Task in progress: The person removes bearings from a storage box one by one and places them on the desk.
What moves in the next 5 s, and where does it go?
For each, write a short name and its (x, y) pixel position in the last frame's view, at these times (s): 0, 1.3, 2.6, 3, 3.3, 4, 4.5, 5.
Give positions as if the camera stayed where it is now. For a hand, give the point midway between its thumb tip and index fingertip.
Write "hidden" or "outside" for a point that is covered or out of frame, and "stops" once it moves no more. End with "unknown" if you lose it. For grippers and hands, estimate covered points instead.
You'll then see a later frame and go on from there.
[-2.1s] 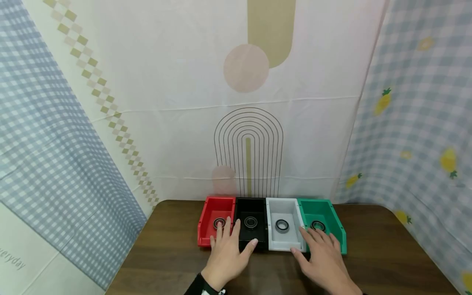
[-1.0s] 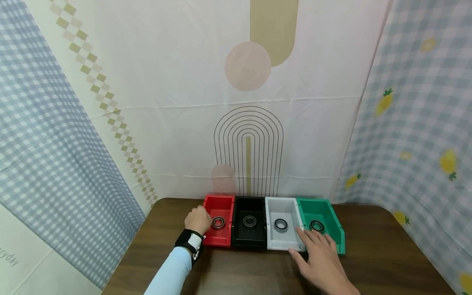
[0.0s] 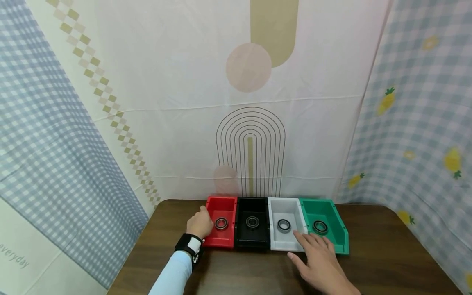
right hand: (292, 243) (255, 231) (223, 222) (221, 225) (218, 224) (223, 228) (221, 226) (220, 225)

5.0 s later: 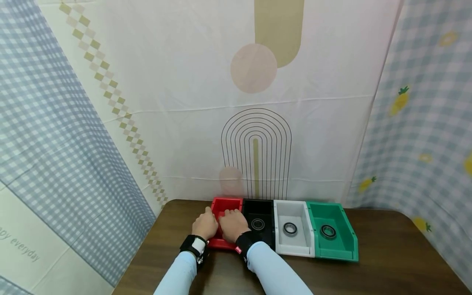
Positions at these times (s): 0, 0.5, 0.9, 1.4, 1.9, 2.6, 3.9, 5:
black and silver ball bearing: hidden (224, 215) (224, 222) (221, 246) (219, 259) (219, 267) (218, 272) (222, 270)
right hand: (225, 226) (223, 213) (223, 221) (219, 245) (218, 259) (218, 269) (217, 274) (218, 270)

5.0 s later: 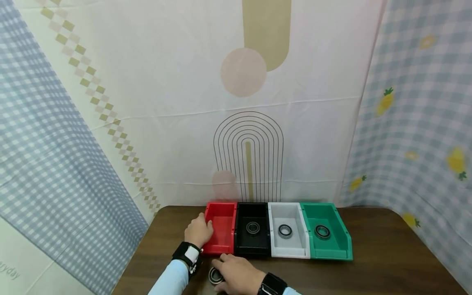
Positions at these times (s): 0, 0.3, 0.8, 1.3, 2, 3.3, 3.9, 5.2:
left hand: (209, 220) (207, 215) (220, 221) (227, 227) (239, 225) (237, 217) stops
right hand: (214, 277) (226, 257) (244, 241) (246, 240) (248, 243) (247, 246) (251, 234) (252, 230)

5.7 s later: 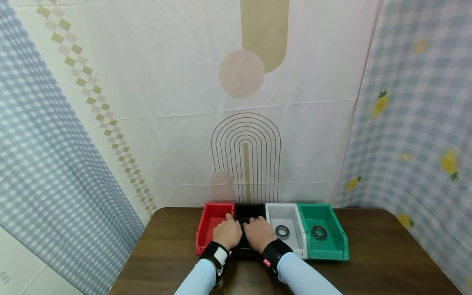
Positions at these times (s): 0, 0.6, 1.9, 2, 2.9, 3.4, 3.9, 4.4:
black and silver ball bearing: hidden hidden (246, 224) (248, 225) (252, 244) (248, 265) (247, 278) (248, 280)
right hand: (249, 231) (249, 231) (249, 225) (249, 226) (252, 244) (246, 268) (246, 281) (246, 283)

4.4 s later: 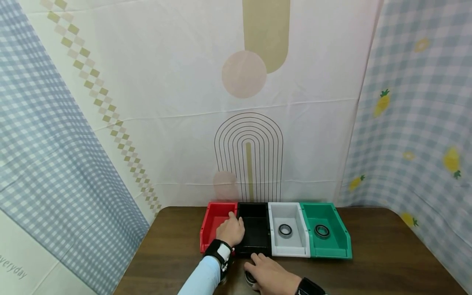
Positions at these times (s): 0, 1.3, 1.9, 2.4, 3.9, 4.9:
left hand: (238, 215) (238, 216) (238, 217) (239, 218) (244, 235) (266, 226)
right hand: (249, 280) (249, 279) (248, 278) (256, 264) (287, 242) (289, 242)

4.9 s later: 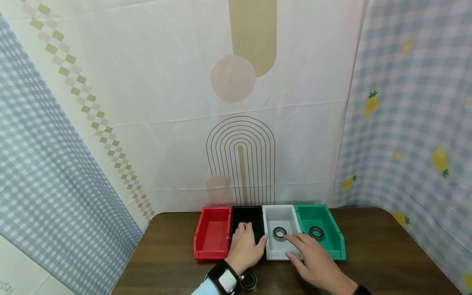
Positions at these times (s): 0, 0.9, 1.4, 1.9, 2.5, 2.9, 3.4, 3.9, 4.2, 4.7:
left hand: (260, 229) (267, 220) stops
right hand: (284, 245) (286, 243) (283, 249) (282, 246) (281, 237) (277, 236) stops

